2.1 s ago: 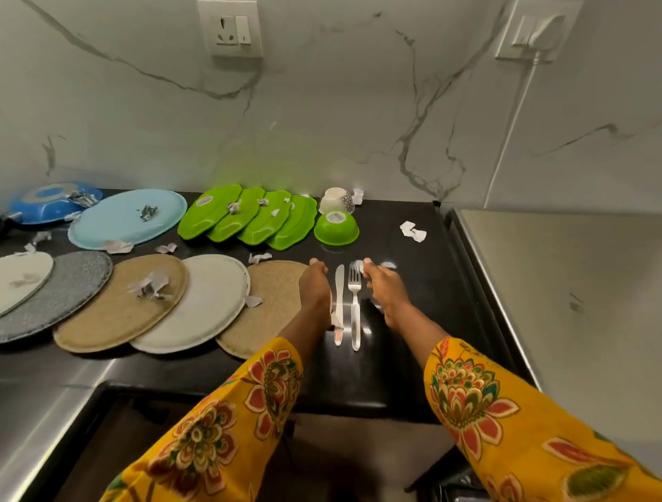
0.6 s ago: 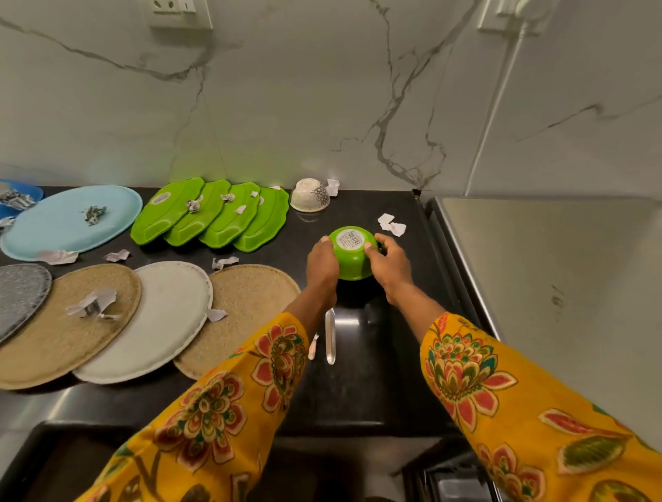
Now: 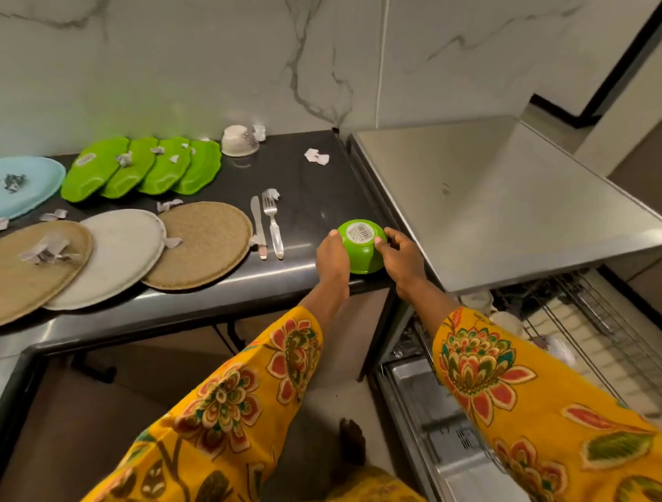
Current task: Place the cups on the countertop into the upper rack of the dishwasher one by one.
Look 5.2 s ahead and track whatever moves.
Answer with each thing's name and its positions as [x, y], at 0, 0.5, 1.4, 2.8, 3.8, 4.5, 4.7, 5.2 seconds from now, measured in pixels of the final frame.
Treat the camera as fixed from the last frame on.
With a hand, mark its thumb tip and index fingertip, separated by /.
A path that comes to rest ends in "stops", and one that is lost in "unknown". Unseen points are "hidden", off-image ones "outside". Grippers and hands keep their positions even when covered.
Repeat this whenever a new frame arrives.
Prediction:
green plastic bowl: [361, 246] [465, 289] [529, 359] [521, 320] [539, 312] [531, 319] stops
left hand: [334, 234]/[349, 236] [445, 275]/[442, 272] [524, 349]/[513, 340] [527, 293]/[525, 303] [527, 294]/[532, 299] [419, 296]/[435, 303] [355, 282]/[371, 291] [254, 249]/[266, 254]
right hand: [374, 238]/[383, 228] [487, 289]/[491, 278] [560, 366]/[552, 353] [547, 316]/[537, 318] [559, 304]/[542, 310] [446, 299]/[432, 314] [405, 283]/[389, 300] [309, 233]/[296, 251]

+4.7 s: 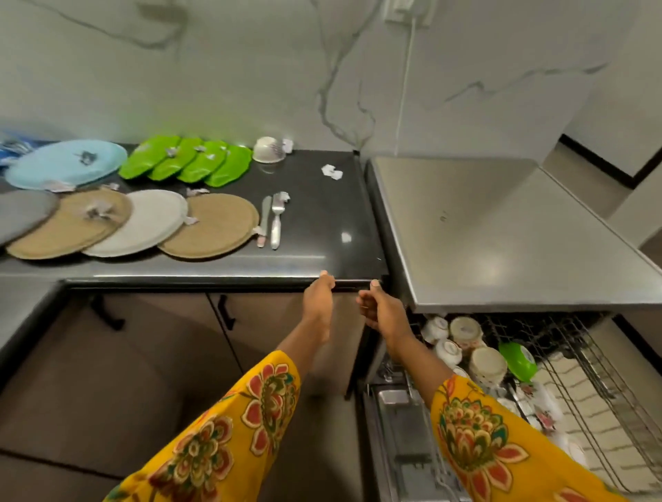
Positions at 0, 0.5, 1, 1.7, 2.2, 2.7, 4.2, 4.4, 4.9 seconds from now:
white bowl with black pattern: [268, 150] [268, 150] [268, 150] [268, 150] [270, 151] [272, 152] [355, 257] [386, 279] [485, 358]
left hand: [326, 274]/[339, 284] [246, 230]/[255, 236] [231, 185]/[246, 193] [248, 146]/[255, 149] [257, 136]/[272, 158] [254, 134]/[274, 146] [337, 248]/[333, 242] [371, 267]/[367, 261] [467, 344]/[461, 334]
right hand: [371, 283]/[355, 297] [293, 224]/[281, 239] [266, 182]/[256, 200] [278, 142]/[274, 156] [279, 138]/[274, 144] [278, 146]/[279, 148] [368, 248]/[378, 247] [401, 271]/[409, 270] [505, 356]/[508, 350]

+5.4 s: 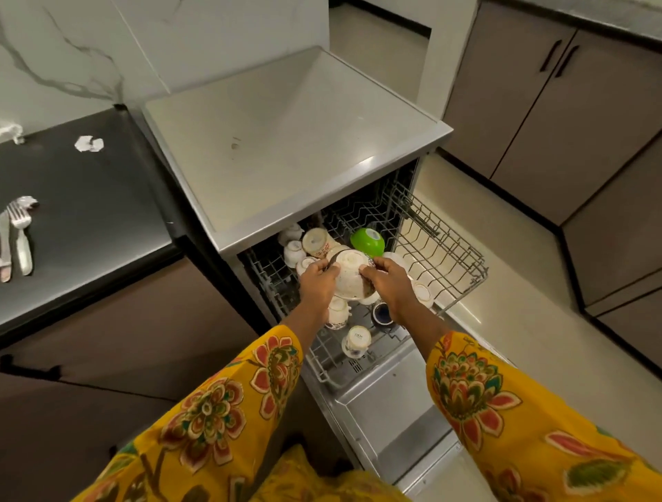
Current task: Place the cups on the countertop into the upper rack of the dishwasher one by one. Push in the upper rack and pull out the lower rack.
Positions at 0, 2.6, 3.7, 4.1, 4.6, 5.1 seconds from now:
white bowl with black pattern: [352, 274] [352, 218] stops
left hand: [336, 266]/[327, 263] [336, 219]/[341, 220] [359, 322]/[369, 319] [375, 342]/[381, 352] [381, 343]/[387, 340] [379, 346]/[380, 345]
right hand: [360, 267]/[368, 260] [374, 209]/[371, 221] [430, 308]/[425, 309] [427, 324]/[427, 328] [433, 312]/[430, 313] [443, 303]/[438, 307]

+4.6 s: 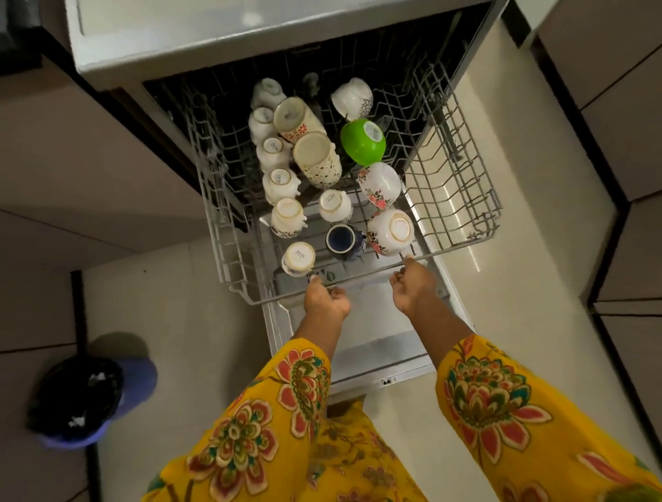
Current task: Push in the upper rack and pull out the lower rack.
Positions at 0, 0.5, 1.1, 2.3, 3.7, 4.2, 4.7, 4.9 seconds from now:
upper dishwasher rack: [341, 181] [345, 181] [344, 167] [328, 119] [318, 98] [314, 84] [311, 80] [310, 78]
left hand: [320, 272]/[327, 271] [319, 274]/[324, 272] [316, 267]/[317, 267] [300, 187]/[300, 187] [281, 145]/[272, 152] [288, 133]/[290, 137] [276, 120]/[273, 125] [276, 119]/[280, 128]
right hand: [400, 258]/[396, 257] [419, 250]/[413, 253] [414, 244]/[409, 248] [386, 167]/[388, 168] [369, 129]/[371, 128] [367, 110]/[373, 109] [362, 100]/[369, 103] [364, 92]/[363, 105]

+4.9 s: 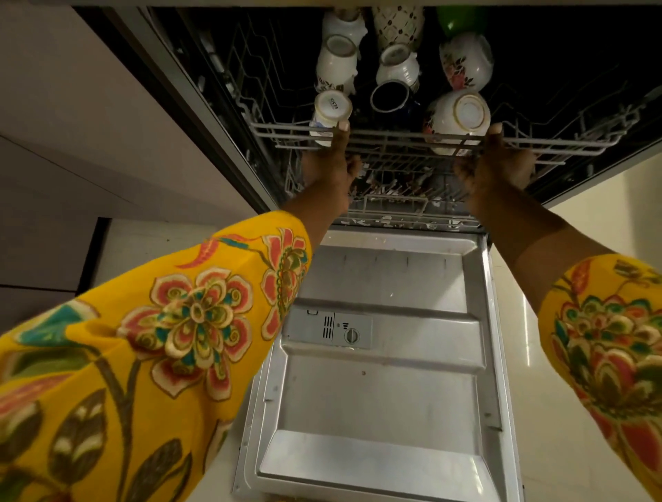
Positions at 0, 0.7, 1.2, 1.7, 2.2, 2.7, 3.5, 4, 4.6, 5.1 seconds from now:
upper dishwasher rack: [419, 83] [415, 117] stops
lower dishwasher rack: [405, 191] [405, 191] [389, 202] [387, 219] [392, 240] [391, 265] [392, 283] [393, 290] [388, 276] [388, 276]
left hand: [348, 129]/[350, 143] [369, 214]/[369, 186] [370, 238]/[377, 213] [370, 271]/[369, 251] [368, 307]/[370, 289] [366, 339]/[369, 322] [360, 378]/[367, 357] [359, 393]/[367, 369] [341, 385]/[349, 365] [143, 277]/[136, 225]
right hand: [495, 126]/[484, 145] [390, 219]/[407, 189] [398, 244]/[402, 211] [399, 272]/[401, 248] [408, 303]/[399, 284] [411, 338]/[399, 328] [413, 380]/[405, 361] [408, 390]/[404, 370] [388, 375]/[389, 375] [212, 284]/[246, 303]

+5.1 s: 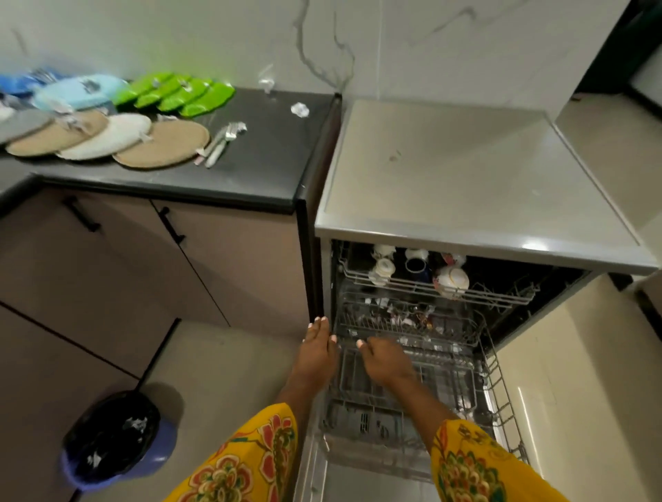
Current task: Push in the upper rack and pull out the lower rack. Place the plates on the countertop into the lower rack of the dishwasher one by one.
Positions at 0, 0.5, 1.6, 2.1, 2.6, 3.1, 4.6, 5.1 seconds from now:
tan speckled plate: [163, 144] [163, 144] [163, 144] [171, 147] [179, 136] [204, 127] [418, 323] [430, 358]
left hand: [332, 333]/[322, 313] [197, 237]/[191, 217] [146, 145]/[133, 154] [143, 142]/[118, 153] [137, 147]/[133, 162] [156, 135]/[160, 146] [379, 270]/[383, 275] [398, 307]/[403, 306]
right hand: [358, 340]/[364, 355] [226, 247]/[238, 256] [181, 131]/[198, 139] [188, 128]/[203, 131] [205, 104]/[204, 105] [236, 95]/[244, 90] [493, 351]/[489, 356] [480, 393]/[483, 390]

